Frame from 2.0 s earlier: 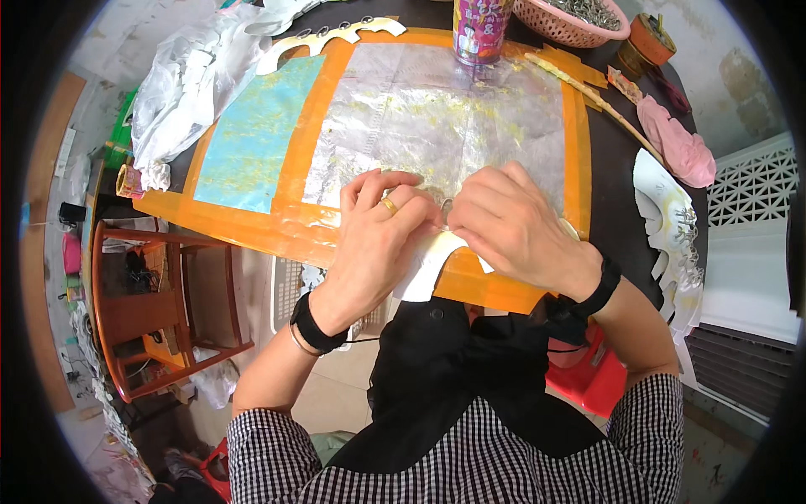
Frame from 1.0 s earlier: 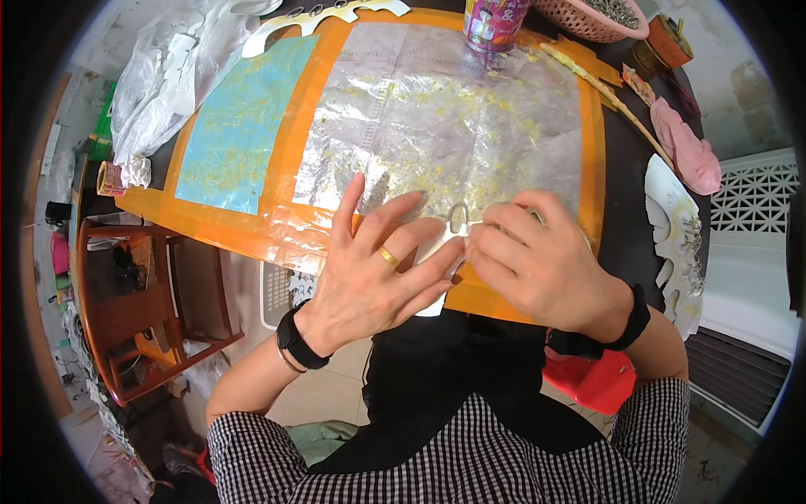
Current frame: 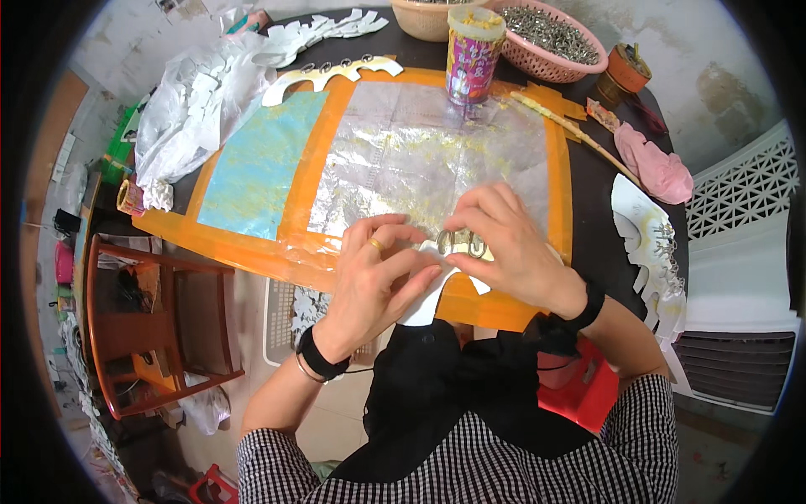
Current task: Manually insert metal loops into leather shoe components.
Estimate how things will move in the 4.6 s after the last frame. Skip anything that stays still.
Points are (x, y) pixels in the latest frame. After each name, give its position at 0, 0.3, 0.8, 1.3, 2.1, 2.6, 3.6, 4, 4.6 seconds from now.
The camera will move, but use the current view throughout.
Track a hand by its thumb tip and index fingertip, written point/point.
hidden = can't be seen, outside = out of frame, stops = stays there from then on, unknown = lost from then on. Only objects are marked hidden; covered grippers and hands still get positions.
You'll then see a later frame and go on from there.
white scalloped leather piece with metal loops: (461, 262) (464, 269) (476, 283) (468, 279) (495, 277) (487, 279) (480, 275) (482, 260) (477, 224)
left hand: (434, 276)/(430, 259) (436, 255)/(427, 242) (443, 259)/(434, 255) (416, 224)/(425, 238) (480, 278)/(459, 250) (466, 252)/(450, 254) (457, 226)/(451, 248) (434, 214)/(432, 239) (363, 232)/(431, 205)
right hand: (457, 256)/(463, 228) (448, 257)/(460, 240) (469, 270)/(477, 246) (456, 259)/(458, 222) (463, 252)/(469, 256) (473, 260)/(473, 264) (468, 262)/(470, 265) (483, 234)/(453, 222) (492, 210)/(482, 193)

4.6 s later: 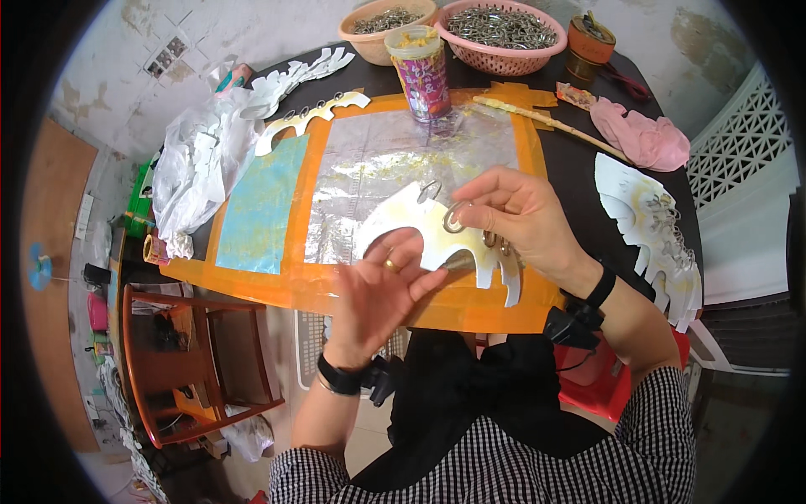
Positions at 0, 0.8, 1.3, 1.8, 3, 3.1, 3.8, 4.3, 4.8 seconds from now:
white scalloped leather piece with metal loops: (443, 234) (441, 250) (443, 256) (420, 261) (450, 281) stops
left hand: (334, 259)/(402, 224) (429, 246)/(412, 248) (425, 252)/(392, 225) (424, 271)/(374, 239) (433, 272)/(436, 212) (433, 276)/(437, 216) (433, 281)/(440, 266) (433, 280)/(436, 270) (429, 279)/(430, 274)
right hand: (457, 219)/(447, 204) (449, 238)/(437, 225) (450, 238)/(445, 229) (440, 267)/(440, 256) (453, 272)/(452, 261) (454, 274)/(453, 262) (467, 273)/(463, 262) (461, 268)/(455, 259) (476, 270)/(473, 265)

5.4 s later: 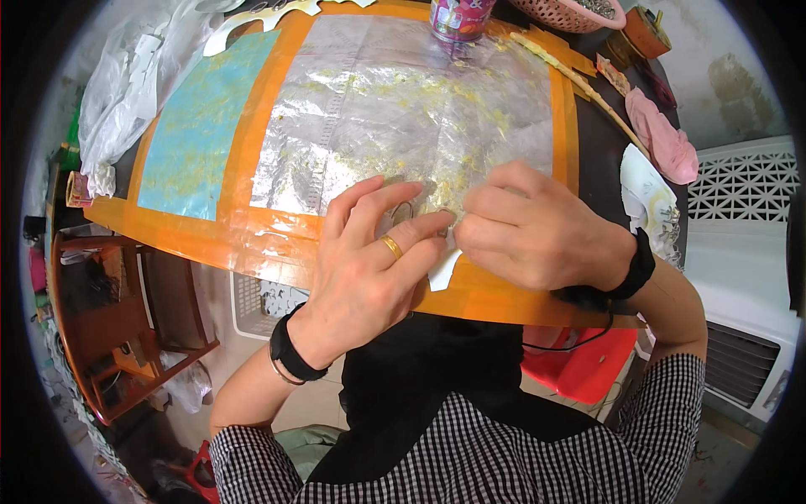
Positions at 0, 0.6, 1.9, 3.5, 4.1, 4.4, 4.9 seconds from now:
white scalloped leather piece with metal loops: (451, 255) (452, 254) (463, 244) (436, 259) (435, 261) stops
left hand: (410, 257)/(428, 243) (413, 260)/(443, 240) (413, 259)/(448, 238) (401, 261)/(412, 243) (420, 240)/(402, 228) (410, 237)/(403, 229) (407, 242)/(400, 235)
right hand: (482, 249)/(479, 239) (491, 247)/(496, 244) (485, 243)/(455, 219) (475, 258)/(459, 244) (472, 265)/(459, 243) (473, 264)/(461, 245) (474, 271)/(470, 256)

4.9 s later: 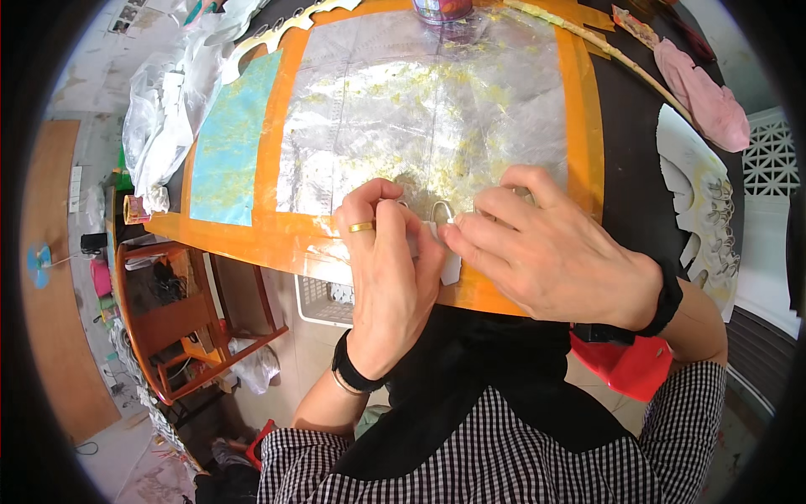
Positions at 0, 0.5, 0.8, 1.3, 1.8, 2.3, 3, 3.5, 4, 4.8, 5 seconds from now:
white scalloped leather piece with metal loops: (451, 257) (450, 257) (455, 236) (459, 235) (454, 245) (456, 247) (460, 248) (461, 245) (458, 244) (443, 237) (453, 179)
left hand: (424, 233)/(412, 227) (421, 237)/(422, 225) (410, 245)/(423, 224) (427, 256)/(440, 235) (438, 243)/(436, 227) (433, 247)/(433, 230) (433, 271)/(438, 244) (459, 290)/(443, 251) (464, 292)/(455, 250) (428, 244)/(403, 167) (365, 187)/(292, 113)
right hand: (488, 261)/(485, 245) (490, 258)/(486, 243) (489, 240)/(472, 225) (475, 222)/(470, 216) (473, 230)/(472, 221) (465, 233)/(467, 227) (482, 244)/(485, 238) (498, 260)/(492, 243) (490, 259)/(486, 243) (465, 234)/(469, 209) (478, 208)/(483, 196)

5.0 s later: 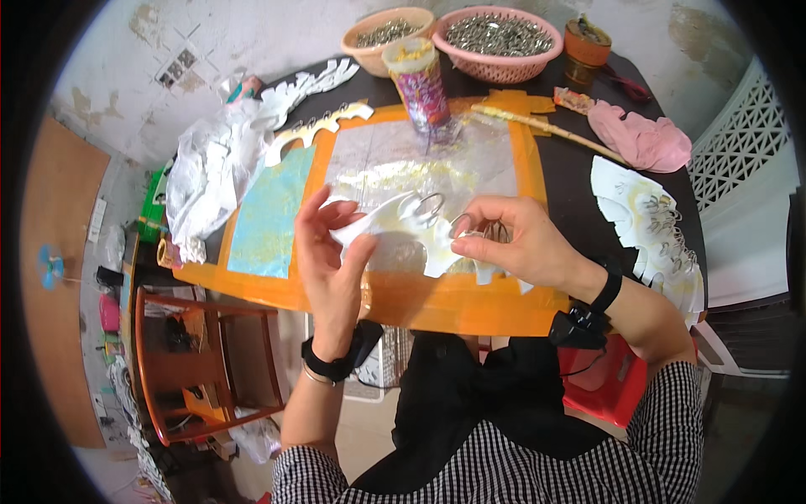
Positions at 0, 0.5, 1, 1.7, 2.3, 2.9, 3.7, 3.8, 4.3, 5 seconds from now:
white scalloped leather piece with metal loops: (436, 237) (451, 233) (454, 244) (441, 232) (438, 228) (433, 239) (434, 258) (435, 264) (454, 275) (453, 282)
left hand: (378, 244)/(331, 192) (436, 221)/(456, 230) (421, 207)/(441, 217) (371, 214)/(442, 218) (458, 247)/(444, 235) (452, 257)/(433, 223) (450, 280)/(412, 244) (447, 287)/(413, 247) (454, 285)/(452, 230) (456, 287)/(461, 272)
right hand: (453, 254)/(457, 248) (462, 250)/(472, 239) (472, 248)/(458, 231) (470, 233)/(472, 241) (469, 238)/(474, 244) (466, 240)/(471, 244) (469, 256)/(466, 249) (471, 260)/(470, 254) (471, 271)/(476, 264) (484, 277)/(488, 270)

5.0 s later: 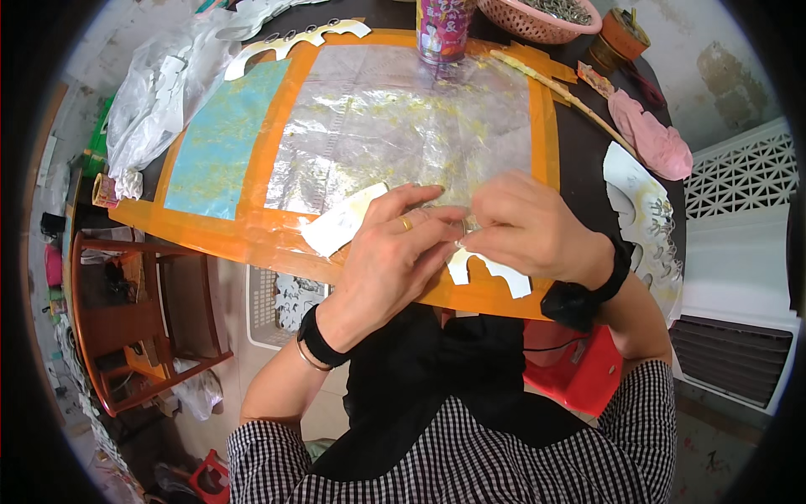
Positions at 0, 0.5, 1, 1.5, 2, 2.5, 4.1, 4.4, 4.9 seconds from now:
left hand: (443, 250)/(453, 234) (440, 252)/(443, 242) (431, 258)/(440, 252) (449, 260)/(448, 228) (441, 247)/(447, 224) (430, 245)/(437, 238) (439, 260)/(454, 243) (431, 263)/(454, 247) (429, 259)/(452, 243)
right hand: (481, 245)/(490, 238) (466, 242)/(466, 234) (468, 237)/(470, 233) (458, 239)/(468, 229) (460, 229)/(465, 220) (462, 233)/(467, 226) (485, 253)/(483, 241) (483, 240)/(479, 231) (481, 241)/(480, 234)

